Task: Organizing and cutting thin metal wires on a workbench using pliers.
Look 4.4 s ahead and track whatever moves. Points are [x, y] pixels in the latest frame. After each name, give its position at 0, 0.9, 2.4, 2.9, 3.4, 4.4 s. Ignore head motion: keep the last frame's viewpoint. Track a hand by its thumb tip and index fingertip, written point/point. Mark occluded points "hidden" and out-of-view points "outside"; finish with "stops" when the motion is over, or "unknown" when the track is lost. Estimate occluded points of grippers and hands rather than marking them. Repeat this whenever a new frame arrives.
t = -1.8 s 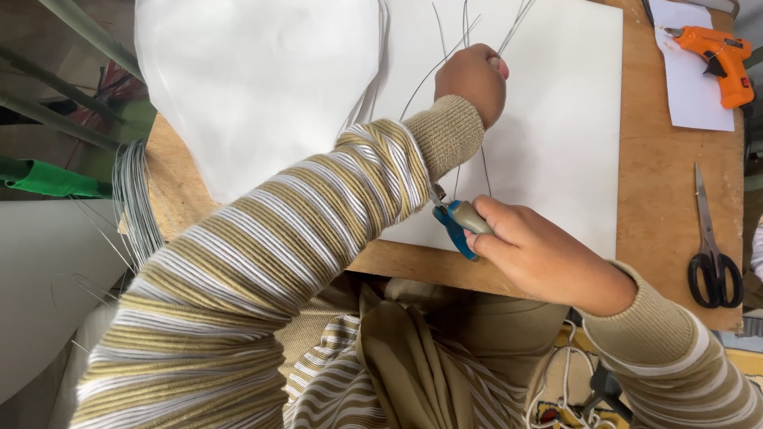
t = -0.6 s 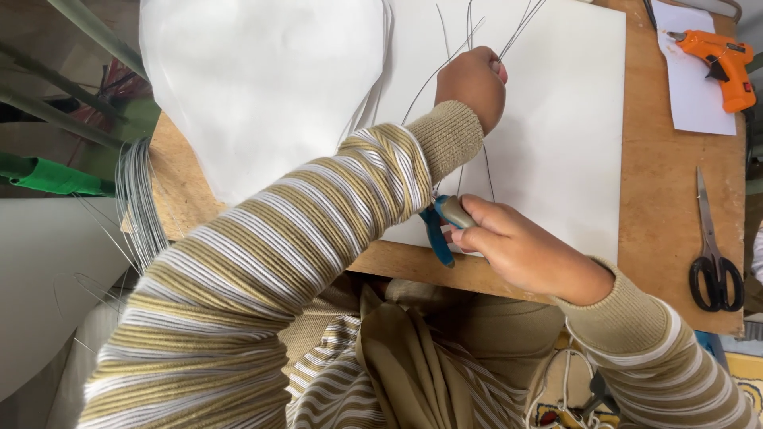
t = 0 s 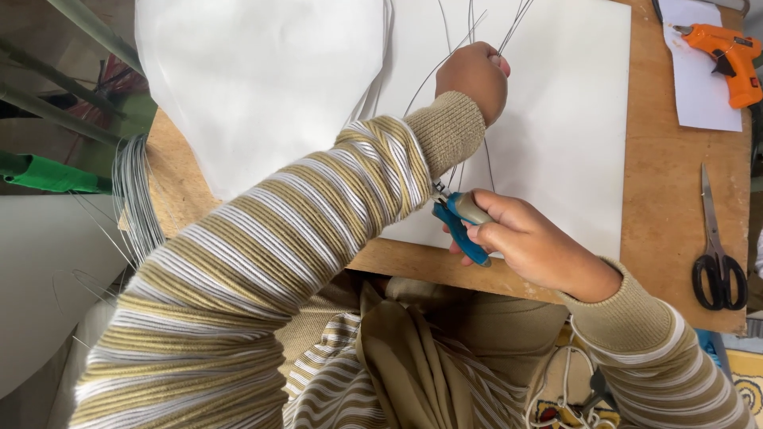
blue and grey needle-nose pliers: [457, 214] [466, 211] [494, 240] [488, 235] [489, 216] [499, 241]
bunch of cut thin wires: [496, 56] [520, 49] [521, 90] [532, 79] [492, 89] [422, 87]
left hand: [486, 65]/[506, 78] [510, 56]/[529, 73] [520, 98]/[525, 103] [534, 83]/[539, 89] outside/[538, 17] [424, 87]/[421, 101]
right hand: [474, 228]/[445, 226] [459, 231]/[447, 223] [495, 274]/[496, 280] [472, 261]/[485, 261] [484, 230]/[493, 219] [493, 255]/[501, 236]

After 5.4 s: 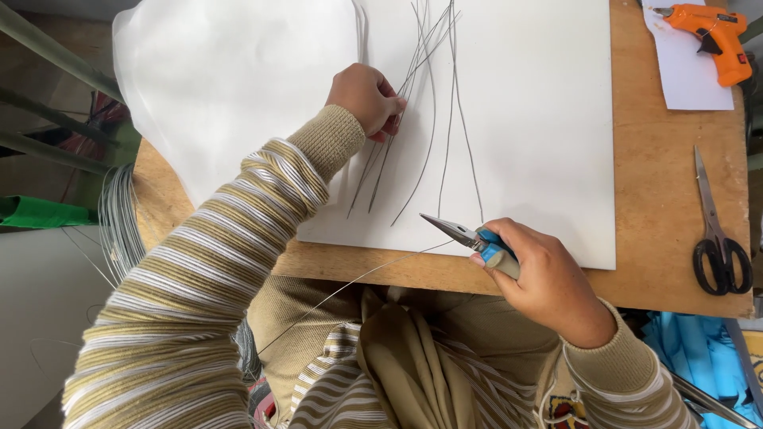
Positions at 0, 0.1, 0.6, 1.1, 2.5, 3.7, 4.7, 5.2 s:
blue and grey needle-nose pliers: [484, 247] [484, 247] [485, 248] [496, 237] [551, 161] [560, 171] stops
pair of thin wires: hidden hidden hidden hidden [378, 269] [393, 259] [414, 265] [425, 278]
left hand: [404, 99]/[398, 114] [399, 98]/[397, 111] [387, 96]/[385, 105] [392, 119]/[403, 132] [352, 278]/[355, 284] [354, 264]/[353, 269] [396, 263]/[401, 261] [412, 275]/[412, 274]
right hand: [477, 259]/[485, 240] [477, 260]/[484, 240] [476, 261]/[483, 240] [490, 249]/[495, 229] [543, 187]/[573, 162] [484, 244]/[481, 224] [452, 264]/[442, 252] [465, 265]/[455, 265]

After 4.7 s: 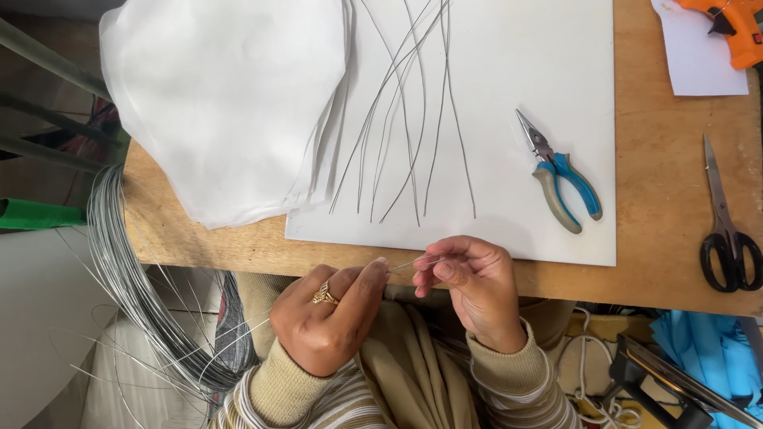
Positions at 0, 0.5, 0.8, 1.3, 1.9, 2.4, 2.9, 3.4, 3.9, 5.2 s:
blue and grey needle-nose pliers: [554, 166] [554, 166] [554, 166] [554, 166] [554, 166] [554, 166] [554, 166] [554, 166] [554, 166] [478, 235]
pair of thin wires: [396, 267] [407, 280] [406, 278] [416, 284] [399, 273] [441, 228] [453, 80] [443, 51] [444, 147] [419, 125]
left hand: [375, 265]/[379, 263] [393, 277]/[392, 276] [390, 275]/[392, 273] [402, 292]/[408, 287] [371, 287]/[388, 304] [422, 243]/[415, 282] [441, 87]/[443, 126] [438, 55]/[443, 91] [429, 151]/[446, 172] [415, 135]/[410, 160]
right hand: [438, 265]/[429, 251] [450, 266]/[441, 266] [446, 265]/[441, 259] [457, 266]/[453, 266] [475, 231]/[471, 227] [541, 109]/[520, 77] [374, 255]/[362, 235] [366, 246]/[355, 249] [382, 241]/[375, 240] [522, 254]/[480, 254]

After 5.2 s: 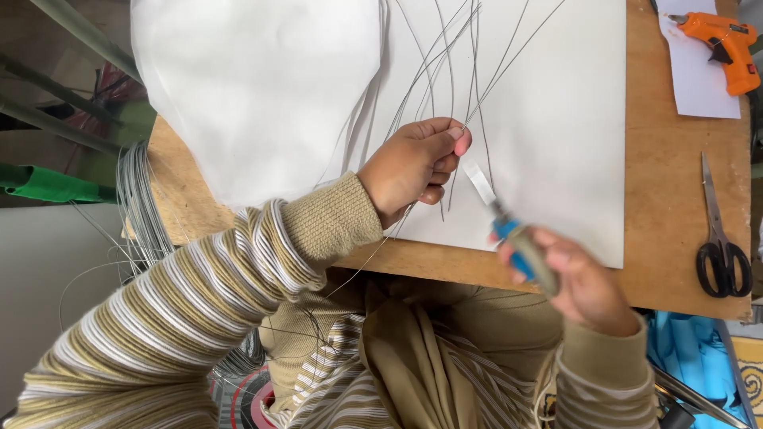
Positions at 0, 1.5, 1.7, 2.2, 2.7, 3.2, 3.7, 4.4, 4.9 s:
blue and grey needle-nose pliers: [509, 231] [416, 276] [403, 286] [413, 280] [415, 282] [417, 277] [417, 273] [413, 270] [409, 267]
pair of thin wires: [466, 123] [473, 154] [478, 162] [470, 159] [467, 157] [465, 156] [464, 153] [462, 149] [456, 145]
left hand: [460, 133]/[455, 155] [452, 167]/[461, 184] [459, 174]/[473, 188] [461, 173]/[465, 181] [454, 169]/[457, 173] [451, 170]/[456, 172] [456, 167]/[460, 177] [454, 162]/[458, 170] [448, 153]/[457, 172]
right hand: [548, 251]/[505, 251] [437, 386]/[413, 250] [468, 367]/[398, 252] [486, 312]/[397, 264] [452, 310]/[392, 273] [451, 309]/[398, 263] [430, 299]/[396, 249] [424, 294]/[402, 247] [417, 290]/[400, 248]

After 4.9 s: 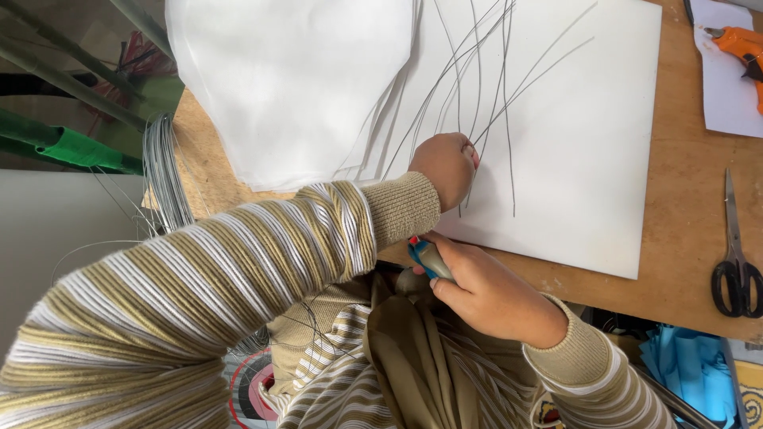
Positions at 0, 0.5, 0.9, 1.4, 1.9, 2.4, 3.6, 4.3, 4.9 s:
blue and grey needle-nose pliers: [426, 255] [429, 249] [441, 228] [445, 209] [532, 192] [584, 160] [595, 171] stops
pair of thin wires: [477, 141] [478, 130] [476, 93] [456, 65] [460, 46] [466, 120] [590, 182] [594, 199] [591, 194]
left hand: [468, 149]/[475, 168] [469, 139]/[480, 161] [463, 101]/[478, 126] [446, 75]/[455, 94] [445, 56]/[451, 79] [457, 131]/[460, 133] [224, 418]/[263, 360] [81, 307]/outside outside/[17, 325]
right hand: [430, 280]/[415, 238] [423, 266]/[418, 238] [433, 245]/[433, 209] [465, 235]/[450, 192] [517, 223]/[528, 173] [579, 177]/[585, 150] [577, 190]/[567, 186] [580, 206]/[573, 203] [565, 204]/[559, 200]

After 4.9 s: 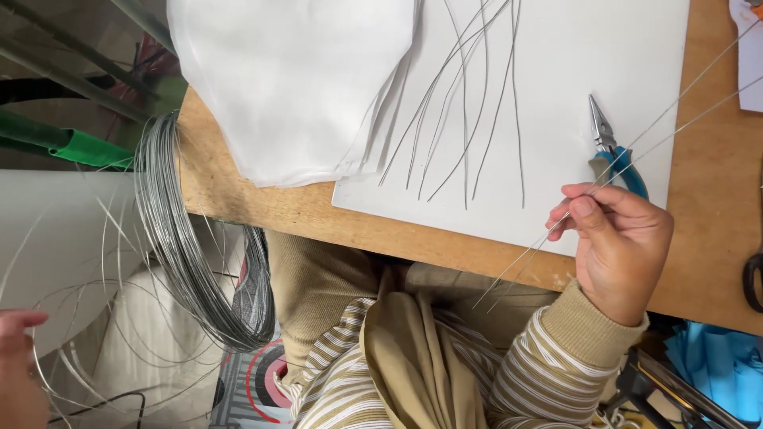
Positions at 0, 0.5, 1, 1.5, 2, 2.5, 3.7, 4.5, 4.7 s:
pair of thin wires: [602, 185] [403, 251] [338, 252] [355, 244] [369, 248] [432, 242] [399, 254] stops
long curved wire strand: [33, 340] [61, 163] [42, 309] [68, 328] [146, 293] hidden hidden hidden hidden
left hand: [20, 321]/[44, 319] [40, 190]/[28, 175] [74, 310]/[87, 266] [41, 353]/[63, 323] [153, 290]/[157, 261] [149, 165]/[189, 160] outside [174, 375]/[150, 389] [185, 371]/[170, 370]
right hand: [574, 196]/[569, 192] [402, 257]/[390, 268] [345, 287]/[341, 303] [359, 281]/[359, 296] [365, 272]/[358, 286] [424, 265]/[413, 275] [390, 280]/[380, 286] [381, 290]/[378, 297] [385, 288]/[380, 294]

